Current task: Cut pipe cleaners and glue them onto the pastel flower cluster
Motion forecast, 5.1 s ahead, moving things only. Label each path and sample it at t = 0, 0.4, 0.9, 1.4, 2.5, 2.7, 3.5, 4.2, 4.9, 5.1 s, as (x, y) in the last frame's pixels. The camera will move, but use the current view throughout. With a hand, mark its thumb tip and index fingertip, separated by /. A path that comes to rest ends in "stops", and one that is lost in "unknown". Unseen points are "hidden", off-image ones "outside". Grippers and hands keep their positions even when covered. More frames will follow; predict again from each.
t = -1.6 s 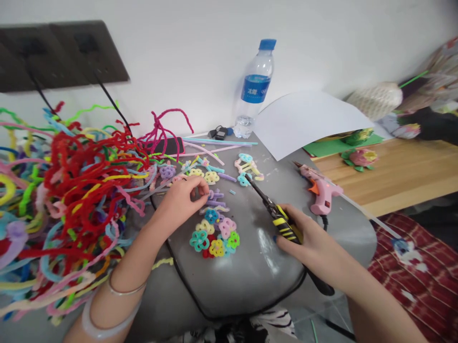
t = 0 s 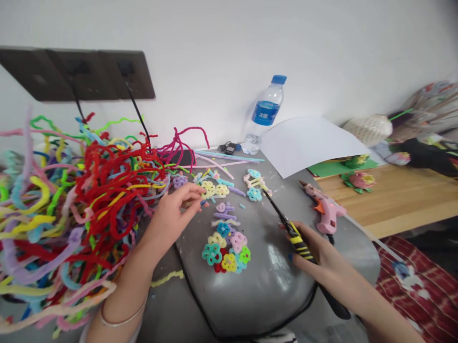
black and yellow wire cutters: (293, 235) (292, 234) (277, 234) (275, 242) (282, 250) (283, 253) (283, 258) (281, 258) (290, 260) (289, 256)
short pale yellow pipe cleaner: (201, 201) (214, 209) (216, 211) (218, 216) (220, 223) (220, 224) (220, 229) (219, 229) (219, 234) (218, 230)
left hand: (202, 201)/(205, 198) (208, 207)/(214, 212) (210, 210)/(214, 215) (211, 216)/(214, 222) (218, 220)/(216, 230) (218, 221)/(217, 232) (218, 226)/(214, 236) (216, 226)/(214, 237) (215, 231)/(211, 240) (216, 230)/(214, 237)
right hand: (292, 250)/(277, 226) (302, 250)/(283, 218) (294, 246)/(269, 214) (293, 256)/(269, 227) (300, 266)/(270, 228) (302, 269)/(271, 237) (302, 277)/(269, 232) (302, 275)/(270, 230) (307, 278)/(275, 233) (302, 273)/(277, 231)

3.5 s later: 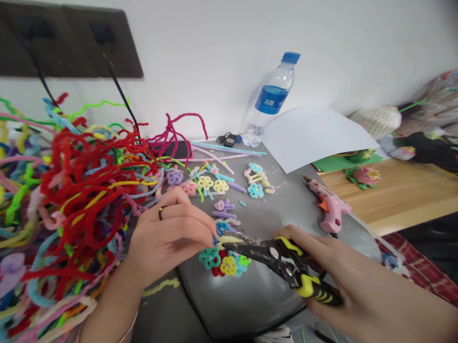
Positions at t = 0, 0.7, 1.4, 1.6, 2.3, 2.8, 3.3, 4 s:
black and yellow wire cutters: (288, 264) (286, 264) (296, 267) (295, 262) (288, 245) (289, 246) (288, 246) (292, 243)
short pale yellow pipe cleaner: (220, 239) (219, 240) (219, 246) (218, 241) (212, 221) (211, 226) stops
left hand: (217, 235)/(212, 248) (214, 235)/(212, 249) (214, 242)/(209, 253) (215, 240)/(213, 249) (208, 218)/(211, 224) (211, 224)/(214, 232) (213, 225)/(218, 233) (211, 227)/(212, 229)
right hand: (307, 283)/(273, 236) (308, 282)/(275, 234) (313, 286)/(281, 237) (308, 279)/(282, 234) (301, 257)/(287, 228) (300, 258)/(287, 226) (300, 259)/(287, 226) (305, 256)/(291, 227)

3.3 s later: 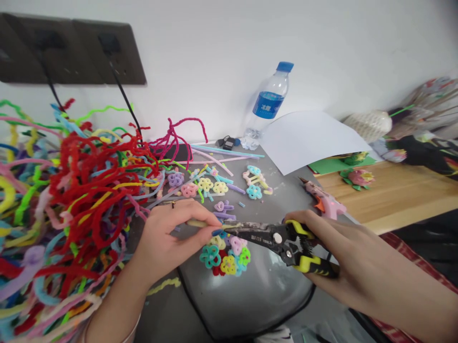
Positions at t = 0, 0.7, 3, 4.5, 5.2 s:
black and yellow wire cutters: (286, 244) (290, 242) (266, 262) (270, 171) (221, 156)
short pale yellow pipe cleaner: (213, 226) (212, 225) hidden (209, 191) (203, 190)
left hand: (214, 223)/(219, 231) (212, 225)/(213, 227) (210, 255)/(216, 260) (214, 192)/(206, 194) (206, 190)/(205, 182)
right hand: (297, 257)/(285, 225) (302, 253)/(288, 225) (293, 268)/(271, 251) (265, 181)/(269, 160) (224, 165)/(224, 152)

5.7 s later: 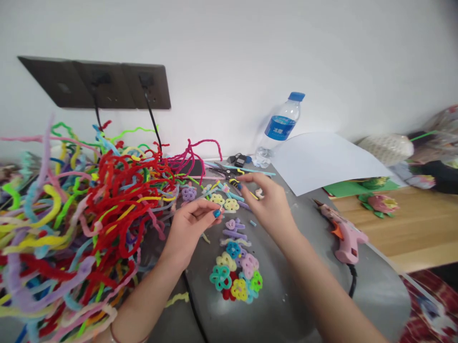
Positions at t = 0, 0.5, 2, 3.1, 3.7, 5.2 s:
left hand: (224, 211)/(218, 208) (227, 220)/(225, 216) (220, 213)/(218, 213) (221, 214)/(219, 214) (220, 213)/(219, 214) (217, 214)/(217, 214)
right hand: (240, 186)/(234, 182) (232, 217)/(227, 213) (246, 221)/(243, 224) (243, 220)/(242, 223) (244, 219)/(242, 221) (240, 222)/(249, 225)

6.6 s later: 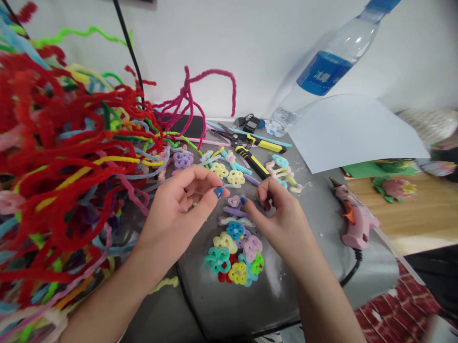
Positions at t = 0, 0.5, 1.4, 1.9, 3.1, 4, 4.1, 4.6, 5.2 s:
black and yellow wire cutters: (243, 144) (243, 144) (243, 144) (243, 144) (244, 142) (402, 193) (374, 226) (363, 221) (301, 200)
short pale yellow pipe cleaner: (225, 186) (221, 185) (196, 210) (216, 194) (201, 175) (202, 177) (204, 177) (214, 182) (214, 187)
left hand: (219, 188)/(220, 187) (215, 189)/(218, 189) (191, 208)/(196, 209) (205, 193)/(211, 199) (194, 175)/(207, 178) (196, 177)/(202, 177) (197, 178)/(203, 177) (201, 184)/(208, 187) (199, 188)/(210, 195)
right hand: (250, 201)/(265, 204) (257, 197)/(274, 205) (340, 231)/(343, 238) (283, 219)/(273, 210) (240, 153)/(248, 140) (339, 208)/(361, 163) (322, 220)/(337, 179) (321, 223)/(334, 225) (308, 209)/(298, 182)

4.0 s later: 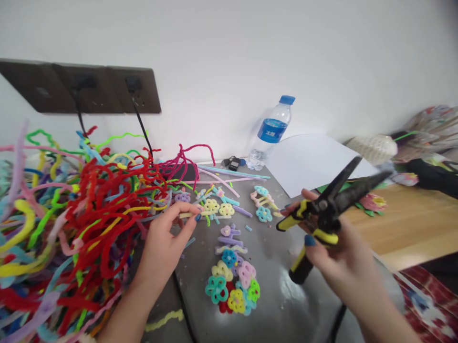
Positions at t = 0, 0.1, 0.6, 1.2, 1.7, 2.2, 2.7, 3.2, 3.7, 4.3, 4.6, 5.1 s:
black and yellow wire cutters: (323, 213) (320, 240) (306, 236) (268, 225) (273, 226) (275, 234) (278, 240) (286, 223) (271, 228) (275, 230) (277, 233) (278, 234)
short pale yellow pipe cleaner: (198, 214) (199, 214) (206, 218) (205, 222) (208, 222) (209, 228) (210, 234) (210, 225) (210, 228) (212, 229) stops
left hand: (193, 215)/(197, 215) (194, 216)/(198, 215) (197, 220)/(201, 222) (195, 224)/(202, 228) (198, 222)/(204, 232) (199, 227)/(204, 244) (203, 232)/(202, 253) (201, 224)/(208, 234) (200, 222)/(208, 229) (201, 225)/(208, 236) (202, 227)/(209, 236) (201, 230)/(210, 238)
right hand: (297, 228)/(300, 194) (293, 240)/(292, 207) (288, 242)/(293, 242) (276, 231)/(265, 211) (282, 231)/(280, 222) (288, 239)/(271, 219) (292, 249)/(281, 239) (288, 229)/(284, 219) (276, 228)/(282, 223) (281, 233)/(279, 224) stops

